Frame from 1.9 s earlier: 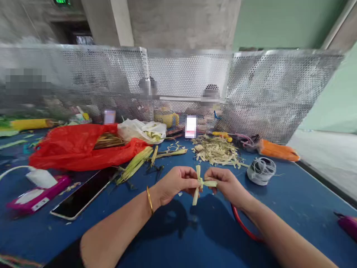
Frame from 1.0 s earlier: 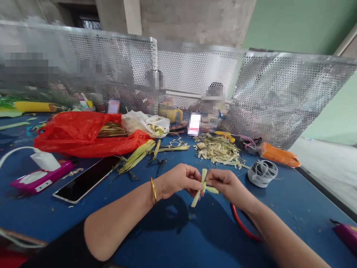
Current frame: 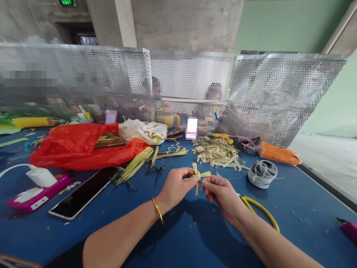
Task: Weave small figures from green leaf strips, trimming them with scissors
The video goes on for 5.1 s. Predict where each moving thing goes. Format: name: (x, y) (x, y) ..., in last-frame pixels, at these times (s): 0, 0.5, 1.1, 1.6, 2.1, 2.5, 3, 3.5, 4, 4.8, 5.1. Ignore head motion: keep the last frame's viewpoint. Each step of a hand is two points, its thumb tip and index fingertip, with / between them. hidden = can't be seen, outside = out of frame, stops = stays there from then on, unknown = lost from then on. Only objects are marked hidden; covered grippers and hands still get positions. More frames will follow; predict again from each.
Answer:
small woven leaf figure: (198, 176) (193, 170) (198, 180) (194, 181) (192, 183) (192, 183) (195, 185) (201, 181) (191, 161) (190, 155) (190, 156)
scissors with red and yellow handles: (247, 205) (247, 205) (247, 205) (247, 205) (247, 205) (247, 205) (247, 205) (247, 205) (239, 199) (216, 174) (215, 179)
left hand: (199, 177)/(201, 181) (196, 168)/(197, 172) (201, 177)/(203, 180) (201, 179)/(197, 186) (196, 182)/(195, 187) (196, 181)/(194, 187) (201, 183)/(199, 189) (208, 180)/(204, 185) (195, 161)/(194, 165) (192, 151)/(192, 156) (192, 152)/(192, 156)
right hand: (200, 180)/(205, 189) (211, 172)/(212, 179) (198, 183)/(200, 192) (203, 177)/(206, 188) (207, 168)/(207, 170) (195, 189)/(196, 192) (201, 180)/(202, 184) (206, 176)/(208, 181) (250, 213)/(240, 202) (210, 183)/(208, 179) (221, 181)/(213, 182)

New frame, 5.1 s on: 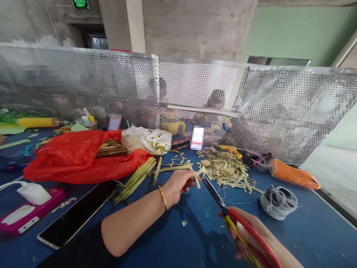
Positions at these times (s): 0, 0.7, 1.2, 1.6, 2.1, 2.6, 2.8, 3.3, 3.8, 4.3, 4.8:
small woven leaf figure: (197, 177) (197, 179) (203, 186) (203, 187) (204, 188) (204, 188) (206, 185) (206, 187) (206, 191) (207, 188) (200, 178)
scissors with red and yellow handles: (228, 213) (225, 217) (228, 216) (227, 217) (224, 218) (226, 216) (240, 204) (237, 210) (234, 214) (236, 209) (238, 214)
left hand: (200, 173)/(200, 177) (201, 175)/(196, 181) (206, 183)/(202, 188) (206, 186)/(203, 191) (209, 186)/(205, 193) (210, 185)/(207, 191) (210, 181)/(210, 187) (211, 183)/(208, 189) (209, 187)/(210, 193) (211, 183)/(210, 189) (203, 175)/(203, 173)
right hand: (236, 220)/(223, 213) (239, 216)/(222, 225) (232, 217)/(221, 223) (220, 227)/(223, 228) (218, 224)/(219, 231) (220, 219)/(220, 228) (239, 207)/(228, 200) (234, 225)/(229, 220) (229, 229)/(224, 221) (229, 221)/(226, 209) (232, 228)/(227, 204)

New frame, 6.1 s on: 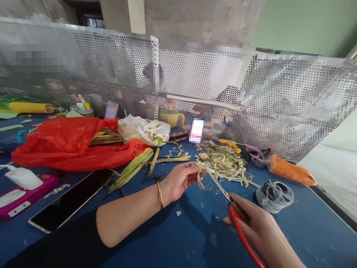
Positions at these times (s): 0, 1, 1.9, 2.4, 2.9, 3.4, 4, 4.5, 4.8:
scissors with red and yellow handles: (231, 205) (219, 216) (220, 217) (221, 211) stops
long green husk with frayed tip: (173, 159) (173, 159) (173, 159) (173, 159) (172, 160) (182, 145) (202, 182) (240, 182) (236, 188)
rolled green husk: (155, 160) (155, 160) (155, 160) (155, 160) hidden hidden hidden (153, 214) (144, 225)
left hand: (201, 168)/(200, 167) (200, 171)/(198, 166) (210, 146)/(213, 152) (152, 155)/(153, 153) (161, 161)/(164, 162) (175, 154)/(177, 155) (185, 180)/(188, 180) (158, 170)/(157, 173) (166, 183)/(160, 184)
right hand: (226, 214)/(223, 193) (226, 223)/(217, 207) (225, 226)/(222, 219) (226, 214)/(221, 202) (222, 211)/(220, 207) (224, 212)/(221, 208) (210, 187)/(207, 180) (258, 177)/(250, 179) (247, 179)/(240, 183)

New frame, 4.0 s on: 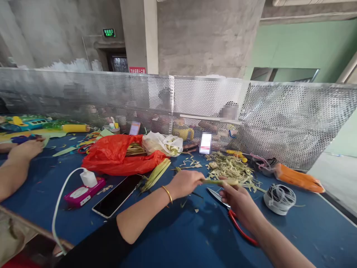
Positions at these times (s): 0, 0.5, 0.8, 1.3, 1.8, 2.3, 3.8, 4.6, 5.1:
long green husk with frayed tip: (215, 182) (245, 181) (242, 185) (227, 198) (228, 196) (225, 193) (218, 194) (213, 217) (218, 210)
rolled green husk: hidden (184, 197) (173, 198) stops
left hand: (201, 181)/(203, 181) (178, 174)/(177, 177) (184, 186)/(181, 186) (197, 162)/(198, 165) (233, 170)/(233, 177) (230, 197)/(225, 202) (221, 196)/(218, 195) (221, 195)/(222, 203) (232, 204)/(224, 212)
right hand: (221, 184)/(218, 180) (256, 174)/(252, 178) (249, 176)/(245, 182) (233, 181)/(229, 190) (238, 182)/(234, 184) (239, 181)/(235, 187) (225, 197)/(228, 203) (224, 197)/(221, 194) (229, 192)/(232, 201)

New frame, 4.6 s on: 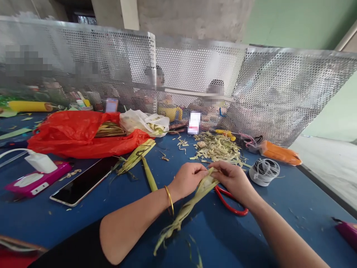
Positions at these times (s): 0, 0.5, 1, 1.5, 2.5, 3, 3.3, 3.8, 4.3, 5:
long green husk with frayed tip: (198, 194) (203, 187) (208, 178) (212, 173) hidden hidden hidden hidden hidden hidden
rolled green husk: (150, 176) (150, 176) (150, 176) (150, 176) (150, 176) (150, 176) (150, 176) (150, 176) (150, 176) (165, 145)
left hand: (208, 172)/(208, 180) (219, 180)/(210, 189) (210, 179)/(204, 185) (208, 171)/(199, 178) (199, 167)/(197, 164) (198, 168)/(196, 165) (181, 149)/(181, 149) (144, 166)/(153, 167) (147, 169)/(154, 172) (160, 154)/(159, 153)
right hand: (211, 174)/(207, 171) (216, 168)/(219, 177) (219, 163)/(222, 173) (223, 157)/(222, 168) unknown

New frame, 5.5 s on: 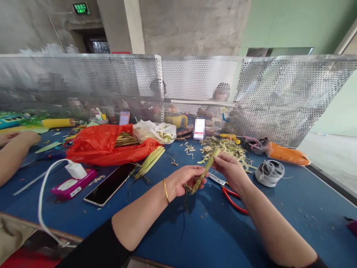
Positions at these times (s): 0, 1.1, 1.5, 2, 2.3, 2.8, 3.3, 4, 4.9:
rolled green husk: (205, 170) (196, 181) (196, 182) (194, 183) (194, 184) (192, 184) (182, 164) (157, 169) (167, 166)
pale tapered leaf strip: hidden hidden hidden hidden hidden hidden (208, 150) (190, 164) (246, 166)
left hand: (207, 168)/(207, 173) (205, 171)/(203, 177) (203, 173)/(198, 176) (199, 169)/(198, 173) (199, 169)/(199, 172) (199, 169)/(199, 172) (183, 161)/(182, 166) (195, 163)/(195, 167) (165, 167)/(165, 168)
right hand: (213, 157)/(211, 158) (203, 165)/(205, 167) (200, 169)/(205, 172) (205, 165)/(204, 159) (204, 167)/(202, 160) (204, 166)/(207, 167) (218, 153)/(222, 157) (201, 169)/(201, 171) (222, 154)/(218, 158)

